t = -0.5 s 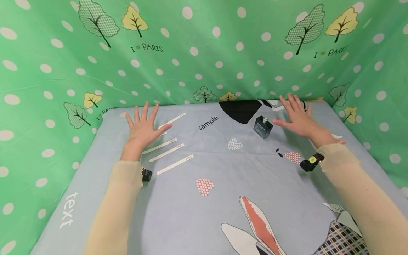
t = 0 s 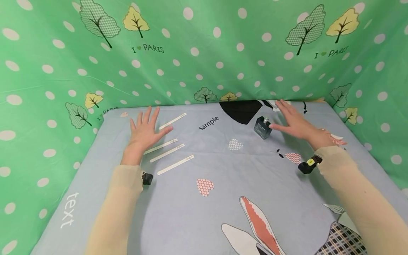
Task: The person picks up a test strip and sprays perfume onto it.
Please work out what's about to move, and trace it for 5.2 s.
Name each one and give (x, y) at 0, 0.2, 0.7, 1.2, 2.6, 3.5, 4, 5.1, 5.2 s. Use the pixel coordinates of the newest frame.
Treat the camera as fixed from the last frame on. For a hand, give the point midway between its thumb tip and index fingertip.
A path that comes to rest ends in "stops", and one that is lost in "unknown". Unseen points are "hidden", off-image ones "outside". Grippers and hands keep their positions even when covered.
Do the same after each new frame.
white paper test strip: (176, 164) (176, 164) (176, 164) (176, 164) (176, 164) (176, 164) (176, 163) (180, 159) (181, 157)
left hand: (161, 116) (162, 117) (164, 121) (165, 133) (161, 164) (160, 172) (160, 172) (163, 170) (165, 168)
right hand: (273, 112) (270, 116) (266, 121) (264, 124) stops

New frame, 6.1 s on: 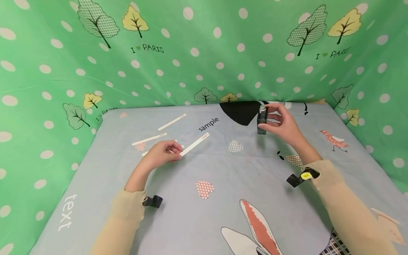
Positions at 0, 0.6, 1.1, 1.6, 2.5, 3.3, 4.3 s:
dark glass perfume bottle: (262, 120) (256, 122) (248, 126) (244, 126) (246, 126) (247, 125) (251, 122)
white paper test strip: (194, 145) (201, 134) (210, 127) (214, 120) (208, 115) (206, 116) (204, 119)
left hand: (178, 155) (186, 146) (196, 139) (199, 132) (195, 126) (193, 128) (191, 130)
right hand: (262, 115) (252, 115) (241, 121) (236, 122) (236, 122) (239, 121) (246, 116)

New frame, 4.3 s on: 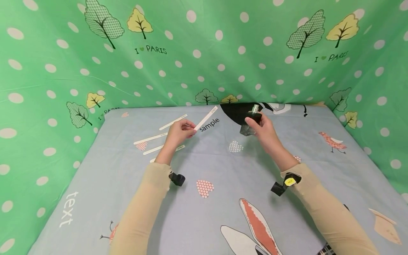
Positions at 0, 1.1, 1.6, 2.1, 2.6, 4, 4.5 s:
dark glass perfume bottle: (251, 123) (249, 121) (242, 124) (235, 124) (235, 124) (258, 127) (258, 127)
white paper test strip: (205, 119) (205, 119) (204, 118) (208, 118) (208, 118) (191, 116) (193, 118)
left hand: (192, 130) (192, 130) (192, 130) (193, 129) (194, 129) (179, 124) (182, 126)
right hand: (246, 116) (254, 109) (236, 118) (229, 119) (228, 119) (253, 122) (252, 123)

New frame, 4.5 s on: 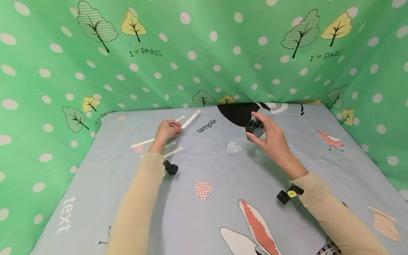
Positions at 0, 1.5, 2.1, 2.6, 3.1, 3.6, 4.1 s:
dark glass perfume bottle: (255, 128) (252, 130) (252, 131) (252, 131) (252, 131) (250, 133) (248, 134)
white paper test strip: (178, 119) (178, 119) (178, 119) (178, 119) (171, 123) (169, 124) (163, 123)
left hand: (179, 128) (169, 126) (162, 125) (155, 126) (154, 130) stops
right hand: (249, 124) (246, 126) (246, 126) (246, 127) (246, 127) (244, 130) (242, 129)

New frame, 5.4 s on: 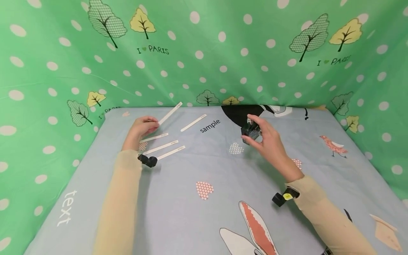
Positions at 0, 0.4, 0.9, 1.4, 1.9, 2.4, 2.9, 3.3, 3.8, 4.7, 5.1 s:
dark glass perfume bottle: (251, 131) (251, 131) (251, 131) (250, 131) (244, 130) (241, 129) (242, 131) (242, 132) (245, 131) (248, 132) (248, 133)
white paper test strip: (170, 114) (173, 112) (183, 116) (194, 116) (204, 120) (209, 120) (206, 119) (206, 118) (202, 116) (195, 111) (191, 112)
left hand: (155, 123) (158, 122) (165, 123) (174, 125) (183, 127) (189, 128) (187, 126) (187, 125) (184, 123) (176, 119) (174, 119)
right hand: (244, 127) (244, 127) (245, 127) (243, 126) (237, 125) (233, 125) (235, 126) (234, 127) (237, 127) (241, 128) (241, 129)

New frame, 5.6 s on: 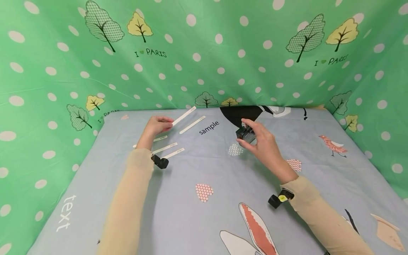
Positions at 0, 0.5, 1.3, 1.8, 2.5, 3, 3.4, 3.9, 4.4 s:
white paper test strip: (158, 140) (158, 140) (158, 140) (158, 140) (150, 142) (149, 139) (150, 138) (162, 130) (182, 128)
left hand: (169, 123) (168, 126) (156, 125) (144, 129) (132, 139) (132, 145) (133, 146) (143, 135) (161, 130)

